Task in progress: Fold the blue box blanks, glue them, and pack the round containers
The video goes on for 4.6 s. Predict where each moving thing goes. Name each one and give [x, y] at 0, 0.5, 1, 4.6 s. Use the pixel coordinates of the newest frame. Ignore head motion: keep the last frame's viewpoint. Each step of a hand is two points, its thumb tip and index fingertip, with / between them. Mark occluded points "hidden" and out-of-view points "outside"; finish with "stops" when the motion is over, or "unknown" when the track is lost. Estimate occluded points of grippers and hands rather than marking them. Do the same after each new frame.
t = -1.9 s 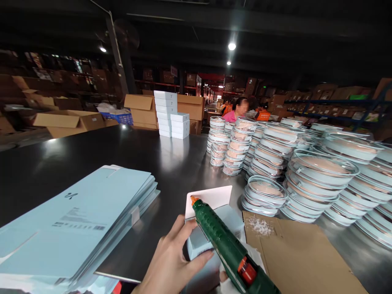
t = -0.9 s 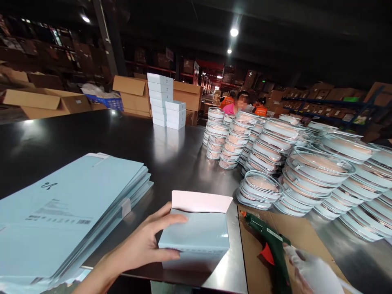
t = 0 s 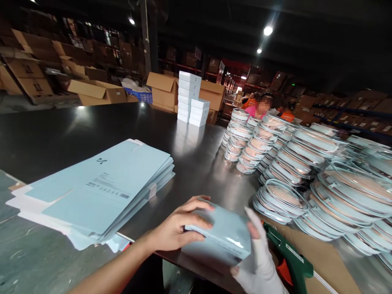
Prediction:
green hot glue gun: [288, 257] [288, 257] [288, 257] outside
light blue cardboard box: [217, 235] [211, 179] [211, 182] [211, 182]
light blue cardboard box: [104, 180] [104, 180] [101, 170] [204, 276]
left hand: [201, 235]/[208, 228] [145, 178]/[145, 165] [100, 142]/[74, 148] [196, 286]/[200, 255]
right hand: [241, 260]/[251, 225] [210, 201]/[216, 184] [222, 210]/[227, 196] outside/[275, 293]

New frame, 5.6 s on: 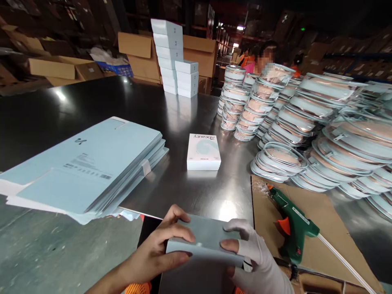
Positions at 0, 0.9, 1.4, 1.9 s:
light blue cardboard box: [202, 249] [221, 233] [176, 197] [217, 205]
round clear-lidded container: [284, 158] [284, 158] [279, 150] hidden
left hand: [188, 254]/[191, 241] [176, 231]/[183, 190] [155, 194]/[162, 185] [191, 217]/[204, 177]
right hand: [232, 264]/[225, 247] [272, 219]/[259, 221] [284, 141]/[284, 143] unknown

